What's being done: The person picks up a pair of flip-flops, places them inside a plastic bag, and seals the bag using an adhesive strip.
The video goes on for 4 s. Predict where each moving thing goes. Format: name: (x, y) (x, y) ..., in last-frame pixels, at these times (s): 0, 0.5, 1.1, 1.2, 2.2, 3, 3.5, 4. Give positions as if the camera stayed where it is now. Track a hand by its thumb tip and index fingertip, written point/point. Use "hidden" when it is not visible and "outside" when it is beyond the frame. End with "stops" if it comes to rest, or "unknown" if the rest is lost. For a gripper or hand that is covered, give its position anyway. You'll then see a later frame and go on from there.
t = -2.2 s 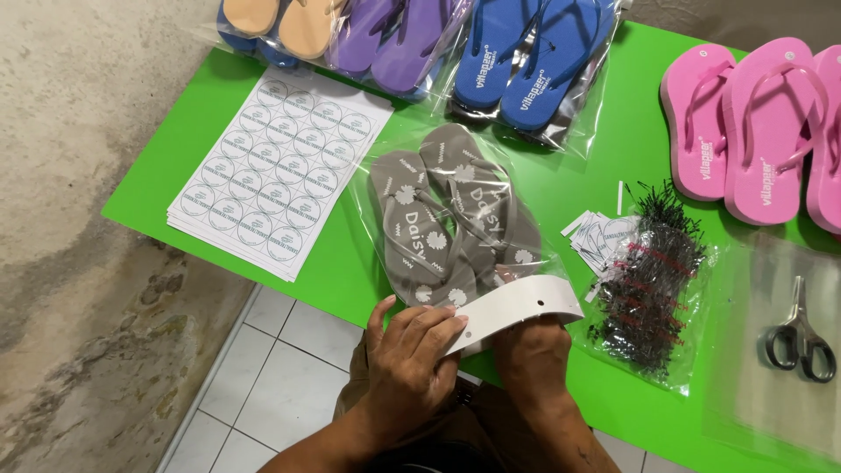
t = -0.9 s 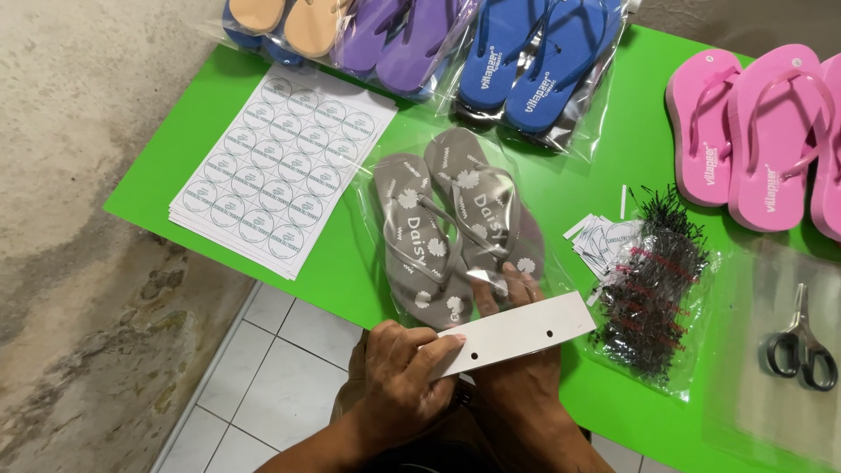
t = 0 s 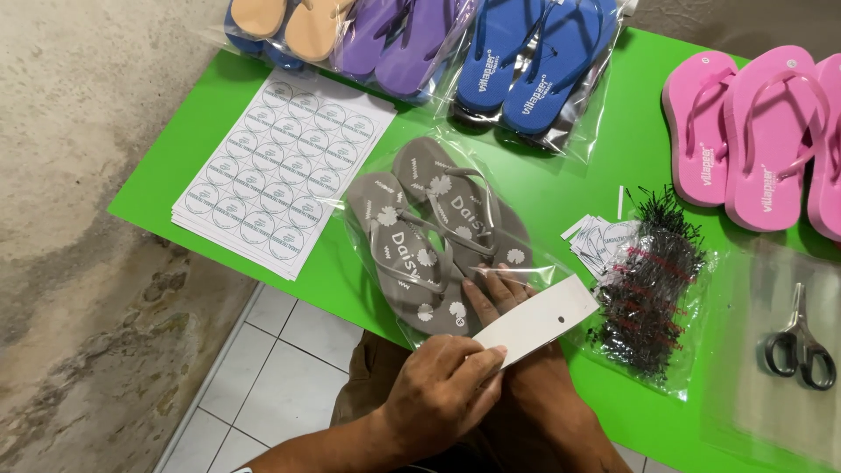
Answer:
clear plastic bag with white header: (460, 263) (453, 262) (447, 259) (447, 261) (443, 234) (443, 242) (441, 244) (445, 237)
pair of gray Daisy flip-flops: (438, 236) (435, 233) (428, 230) (427, 232) (420, 226) stops
left hand: (500, 363)/(495, 347) (389, 250)/(349, 231) (464, 376)/(451, 400) (492, 377)/(463, 358) (360, 125)/(353, 141) (314, 252)/(308, 272) (345, 156)/(338, 172) (484, 187)/(470, 175)
right hand: (474, 333)/(468, 285) (489, 339)/(479, 323) (457, 336)/(462, 330) (490, 347)/(487, 312) (573, 210)/(563, 226) (562, 292)/(567, 284) (559, 190)/(565, 203) (651, 221)/(659, 210)

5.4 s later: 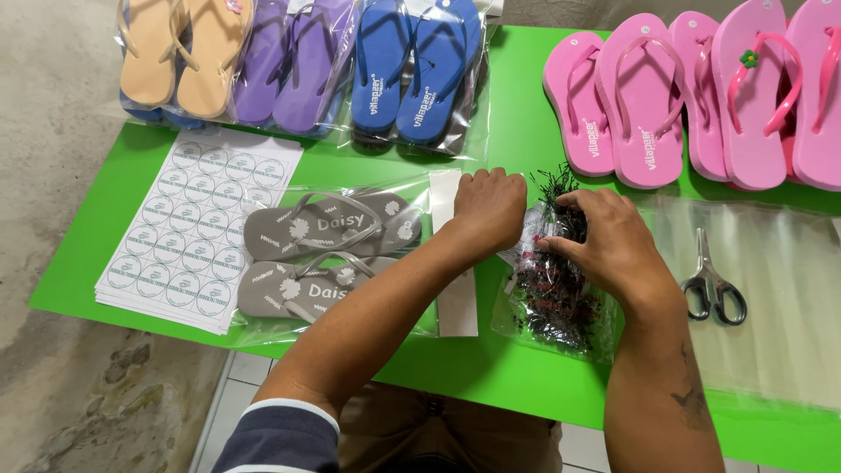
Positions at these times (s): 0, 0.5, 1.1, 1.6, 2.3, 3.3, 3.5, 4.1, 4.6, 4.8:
clear plastic bag with white header: (355, 256) (355, 256) (355, 256) (355, 256) (351, 265) (361, 265) (349, 269) (367, 266) (373, 266) (372, 262)
small white paper logo label: hidden (525, 206) (548, 198) (532, 208) (478, 241) (400, 254) stops
left hand: (511, 217)/(509, 203) (515, 196)/(522, 190) (534, 175)/(520, 185) (523, 208)/(511, 197) (442, 351)/(435, 338) (436, 356)/(433, 345) (438, 359)/(431, 342) (416, 201)/(382, 148) (446, 187)/(434, 188) (437, 174)/(427, 174)
right hand: (546, 242)/(559, 200) (546, 239)/(562, 199) (563, 183)/(561, 193) (548, 204)/(547, 213) (478, 238)/(480, 254) (448, 237)/(449, 252) (469, 198)/(465, 217) (454, 231)/(469, 243) (445, 218)/(478, 204) (431, 233)/(449, 227)

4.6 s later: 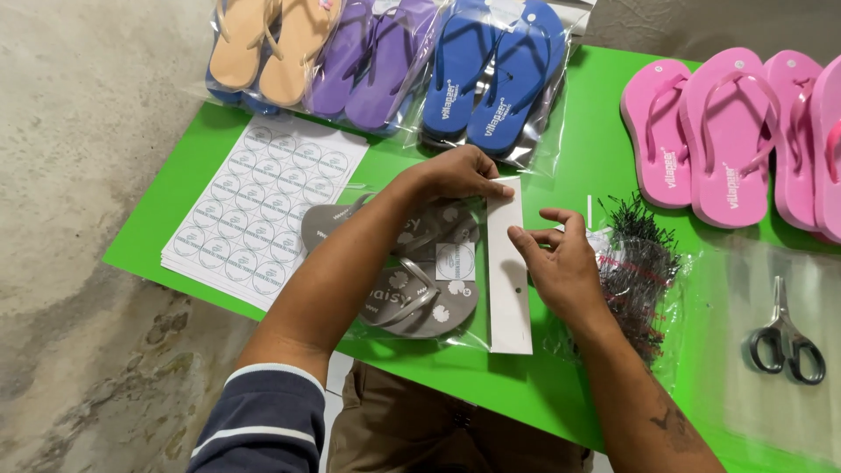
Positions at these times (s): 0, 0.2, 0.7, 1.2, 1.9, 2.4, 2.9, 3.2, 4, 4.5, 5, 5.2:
clear plastic bag with white header: (420, 265) (420, 262) (415, 265) (451, 296) (463, 287) (464, 284) (458, 282) (462, 293) (465, 298) stops
pair of gray Daisy flip-flops: (394, 263) (395, 262) (399, 274) (445, 312) (461, 302) (463, 299) (458, 300) (462, 307) (465, 313) stops
small white paper logo label: (455, 261) (455, 251) (441, 228) (455, 233) (456, 226) (456, 225) (451, 226) (454, 228) (467, 236) stops
left hand: (510, 197)/(496, 196) (503, 183)/(491, 181) (434, 152)/(421, 157) (411, 192)/(405, 180) (404, 178)/(399, 183) (401, 183)/(397, 189) (396, 178)/(379, 175) (398, 193)/(395, 175) (533, 181)/(507, 190) (412, 142)/(397, 157) (409, 195)/(407, 187) (411, 192)/(410, 185)
right hand: (511, 228)/(542, 218) (493, 241)/(509, 237) (515, 242)/(524, 241) (534, 203)/(538, 205) (518, 192)/(554, 181) (343, 390)/(350, 393) (363, 433)/(384, 403) (567, 397)/(578, 395) (555, 422)/(551, 449) (613, 378)/(615, 363) (430, 191)/(440, 149) (420, 201)/(444, 192)

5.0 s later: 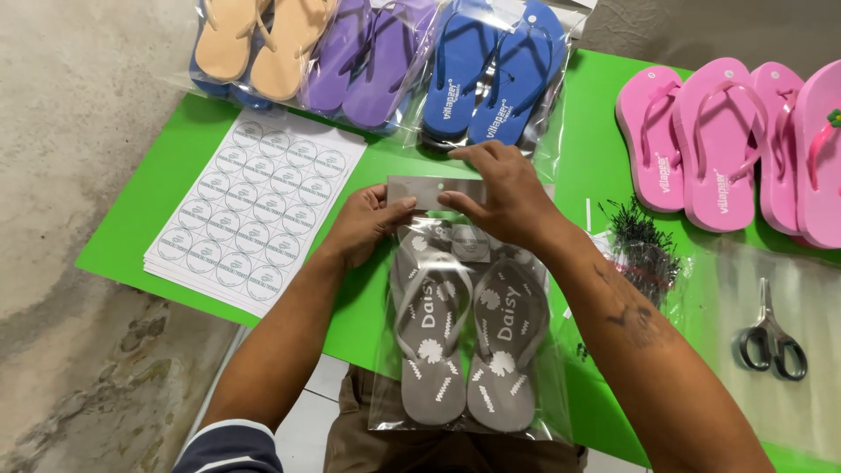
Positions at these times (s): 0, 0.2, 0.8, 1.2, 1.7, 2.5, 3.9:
clear plastic bag with white header: (469, 309) (468, 307) (449, 296) (447, 293) (448, 295) (436, 313) (380, 20)
pair of gray Daisy flip-flops: (469, 323) (468, 324) (446, 309) (443, 305) (444, 308) (430, 328) (377, 26)
small white paper logo label: (470, 243) (472, 243) (459, 234) (456, 231) (455, 235) (440, 250) outside
left hand: (420, 202)/(415, 193) (422, 199)/(419, 191) (400, 179)/(398, 186) (396, 174)/(395, 183) (316, 235)/(317, 227) (412, 392)/(403, 404) (356, 59)/(350, 85)
right hand: (444, 198)/(454, 156) (431, 208)/(453, 199) (536, 207)/(541, 196) (535, 204)/(527, 213) (536, 211)/(524, 217) (523, 229)/(508, 233) (556, 257)/(529, 285)

